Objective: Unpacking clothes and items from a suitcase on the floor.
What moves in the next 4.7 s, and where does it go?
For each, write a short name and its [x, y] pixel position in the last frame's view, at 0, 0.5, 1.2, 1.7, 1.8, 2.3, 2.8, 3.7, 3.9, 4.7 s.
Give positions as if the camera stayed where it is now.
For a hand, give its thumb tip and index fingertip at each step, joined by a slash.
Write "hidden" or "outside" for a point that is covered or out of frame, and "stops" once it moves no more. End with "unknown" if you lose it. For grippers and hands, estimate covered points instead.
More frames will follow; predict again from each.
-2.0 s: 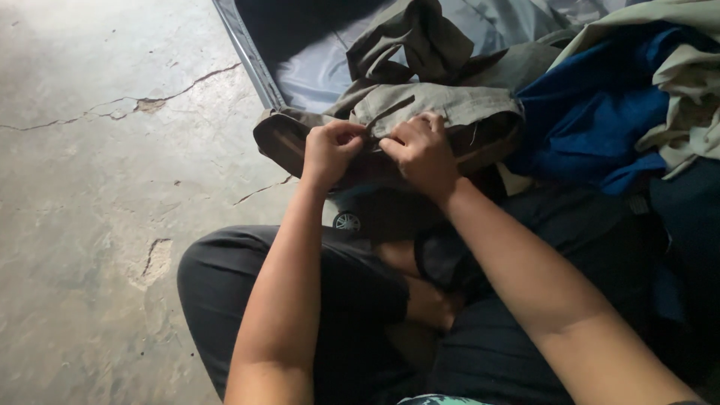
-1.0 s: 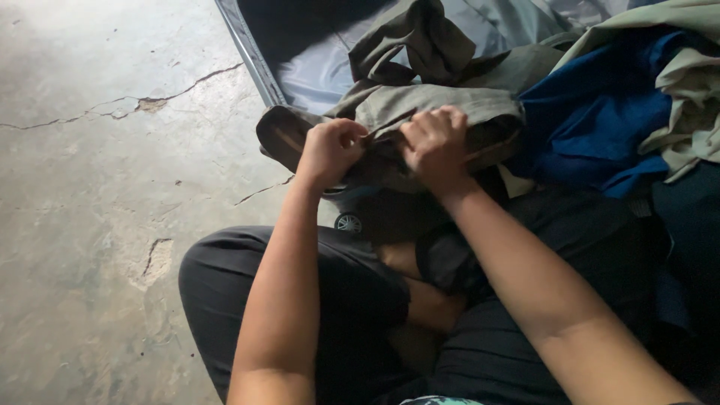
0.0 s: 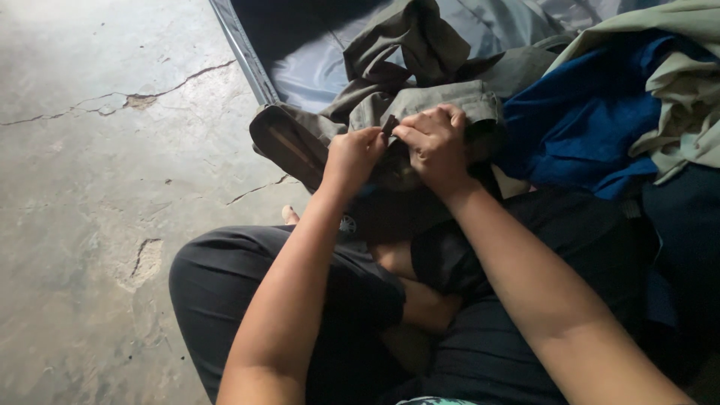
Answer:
olive-gray trousers: [388, 107] [389, 108] [388, 106] [386, 108] [387, 107] [386, 114] [374, 104] [375, 100] [373, 102] [355, 111]
left hand: [383, 136]/[383, 131] [384, 147]/[392, 133] [382, 143]/[388, 132] [379, 147]/[382, 135] [376, 149]/[377, 137] [271, 144]/[270, 137] [223, 137]/[215, 142] [211, 157]/[208, 153] [204, 154]/[197, 141] [193, 162]/[210, 143]
right hand: [413, 136]/[396, 132] [404, 135]/[406, 130] [404, 134]/[398, 133] [411, 127]/[413, 124] [423, 120]/[420, 113] [496, 110]/[501, 84] [521, 94]/[516, 75] [506, 98]/[498, 73] [502, 92]/[500, 68] [461, 88]/[476, 63]

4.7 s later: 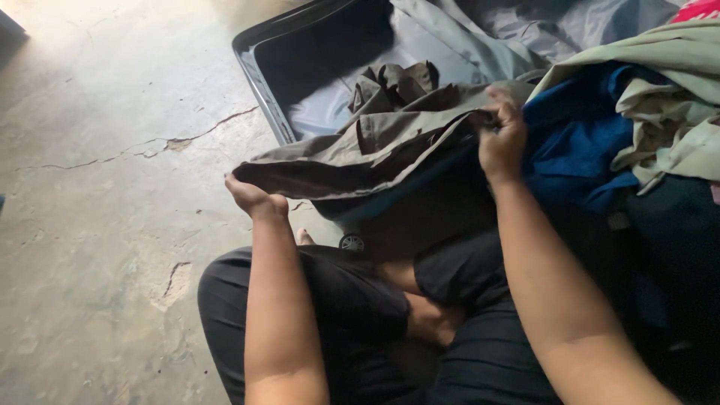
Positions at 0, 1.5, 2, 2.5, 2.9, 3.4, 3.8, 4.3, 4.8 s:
olive-gray trousers: [377, 133] [373, 142] [375, 148] [373, 145] [386, 139] [378, 148] [386, 152] [387, 160] [411, 158]
left hand: [229, 172]/[245, 156] [268, 180]/[259, 170] [275, 155]/[257, 158] [278, 162]/[279, 178] [244, 154]/[253, 156] [250, 164]/[261, 173] [245, 164]/[242, 170] [267, 164]/[234, 134] [353, 160]/[334, 111]
right hand: [474, 116]/[487, 95] [459, 131]/[456, 133] [449, 153]/[438, 138] [433, 143]/[435, 133] [493, 113]/[491, 127] [463, 131]/[466, 128] [508, 143]/[511, 146] [477, 166]/[489, 166] [420, 141]/[420, 130]

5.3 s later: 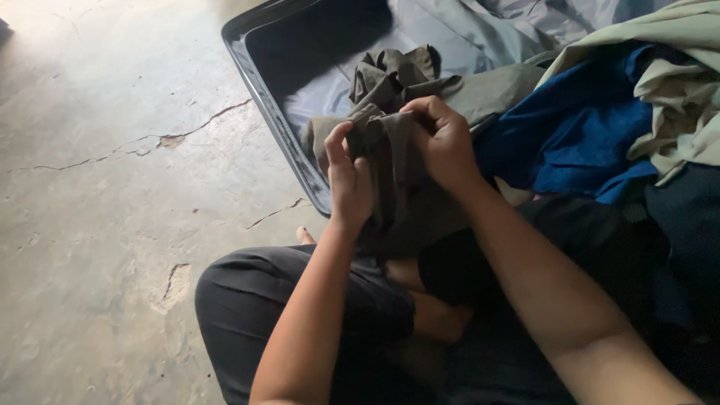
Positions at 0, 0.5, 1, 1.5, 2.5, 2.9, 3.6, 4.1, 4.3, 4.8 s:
olive-gray trousers: [399, 152] [391, 146] [379, 137] [395, 158] [382, 161] [379, 157] [358, 146] [368, 156] [374, 166] [351, 134]
left hand: [362, 161]/[351, 122] [408, 177]/[353, 126] [397, 173]/[386, 140] [367, 168]/[373, 148] [336, 196]/[349, 190] [318, 176]/[327, 161] [277, 166]/[289, 152] [364, 215]/[383, 210] [347, 213]/[372, 204] [257, 142]/[259, 130]
right hand: [402, 122]/[403, 114] [399, 129]/[393, 120] [409, 149]/[394, 137] [418, 142]/[400, 118] [398, 159]/[398, 128] [403, 133]/[410, 121] [380, 205]/[370, 197] [377, 148]/[351, 111] [373, 159]/[359, 158] [416, 58]/[421, 56]

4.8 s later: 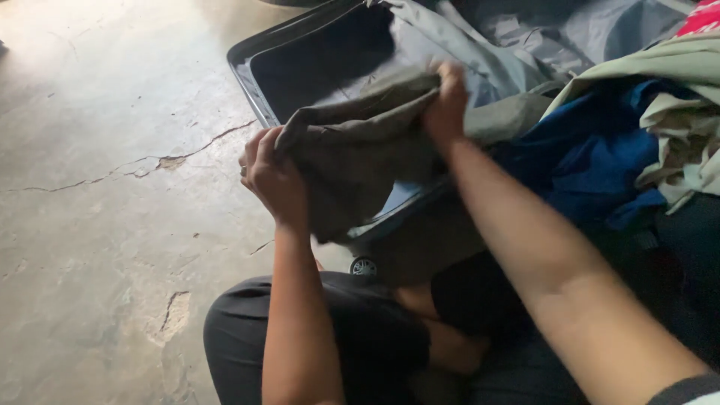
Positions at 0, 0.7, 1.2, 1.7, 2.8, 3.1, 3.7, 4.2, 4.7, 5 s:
olive-gray trousers: [366, 141] [399, 136] [387, 130] [376, 130] stops
left hand: [282, 141]/[284, 129] [287, 162]/[292, 154] [282, 168]/[282, 162] [289, 164]/[290, 158] [280, 144]/[280, 135] [275, 147]/[273, 141] [274, 157]/[272, 149] [274, 160]/[272, 154] [262, 162]/[261, 158] [261, 161]/[261, 155]
right hand: [429, 75]/[432, 74] [459, 137]/[445, 116] [387, 190]/[382, 159] [390, 168]/[384, 158] [443, 123]/[441, 119] [434, 127]/[434, 123] [416, 160]/[413, 159] [398, 161]/[395, 159] [402, 146]/[403, 139] [438, 140]/[428, 128]

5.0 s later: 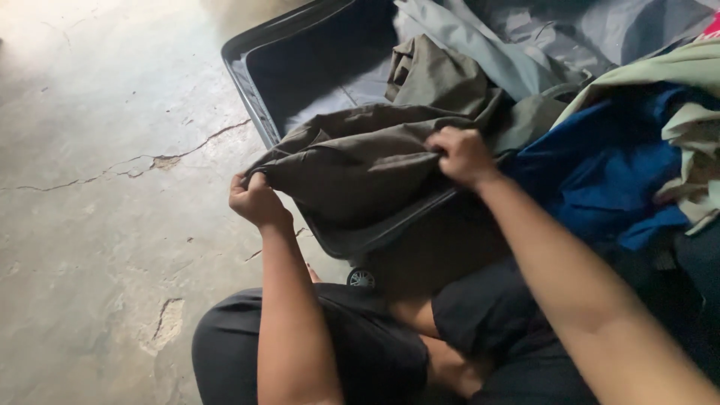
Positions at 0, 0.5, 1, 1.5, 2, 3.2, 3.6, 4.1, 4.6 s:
olive-gray trousers: [380, 146] [384, 151] [391, 152] [390, 159] [392, 157] [422, 134] stops
left hand: [260, 176]/[260, 169] [261, 179]/[261, 173] [274, 199]/[278, 198] [288, 211]/[301, 214] [281, 205]/[299, 199] [382, 191]/[380, 168] [388, 203]/[383, 202] [393, 190]/[400, 176] [393, 203]/[390, 176]
right hand: [442, 152]/[432, 141] [439, 166]/[429, 159] [430, 166]/[422, 162] [434, 140]/[427, 140] [440, 144]/[438, 141] [490, 113]/[485, 105] [487, 115]/[484, 106] [498, 107]/[496, 100] [493, 111]/[491, 105]

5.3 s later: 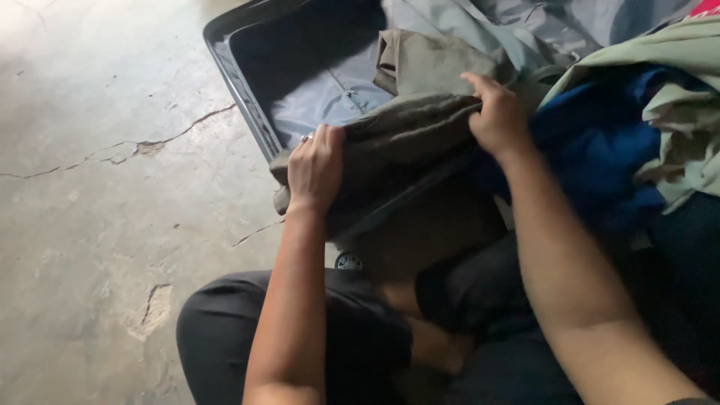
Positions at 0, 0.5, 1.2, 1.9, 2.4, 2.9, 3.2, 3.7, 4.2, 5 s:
olive-gray trousers: [399, 126] [394, 136] [334, 145] [337, 144] [354, 148] [362, 152] [364, 155] [363, 157] [362, 159] [357, 162]
left hand: [333, 144]/[336, 140] [298, 170]/[297, 169] [192, 176]/[202, 176] [338, 172]/[337, 173] [336, 171]/[336, 140] [333, 154]/[325, 158] [305, 145]/[302, 148] [303, 161]/[298, 151] [305, 167]/[303, 160] [317, 164]/[322, 183]
right hand: [478, 107]/[468, 73] [455, 131]/[443, 118] [370, 161]/[376, 155] [358, 172]/[355, 166] [392, 152]/[388, 151] [410, 147]/[405, 144] [417, 147]/[411, 148] [426, 130]/[427, 124] [430, 125]/[429, 123] [441, 115]/[438, 110]

